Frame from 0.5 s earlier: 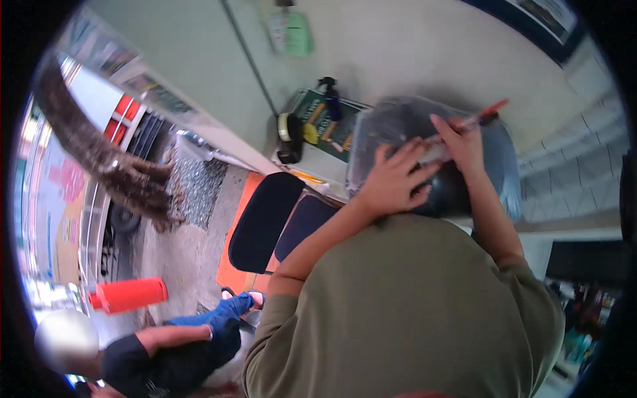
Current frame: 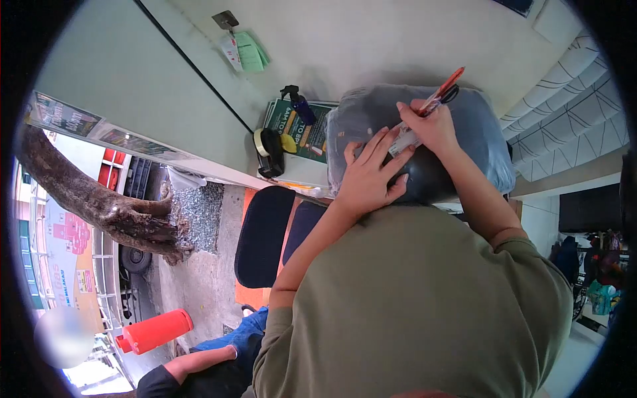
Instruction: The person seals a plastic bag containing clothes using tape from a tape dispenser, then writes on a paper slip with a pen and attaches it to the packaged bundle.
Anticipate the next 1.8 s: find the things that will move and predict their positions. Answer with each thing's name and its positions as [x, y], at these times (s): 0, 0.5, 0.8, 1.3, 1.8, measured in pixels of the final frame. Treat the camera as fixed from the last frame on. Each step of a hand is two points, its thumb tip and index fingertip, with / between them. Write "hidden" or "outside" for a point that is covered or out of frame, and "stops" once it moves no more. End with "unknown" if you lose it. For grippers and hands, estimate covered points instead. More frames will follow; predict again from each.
left hand: [402, 177]/[412, 149] [401, 176]/[413, 149] [401, 178]/[412, 151] [397, 180]/[402, 153] [395, 183]/[398, 158]
right hand: [400, 105]/[416, 121] [403, 107]/[416, 120] [404, 106]/[416, 118] [395, 107]/[410, 122] [398, 103]/[406, 113]

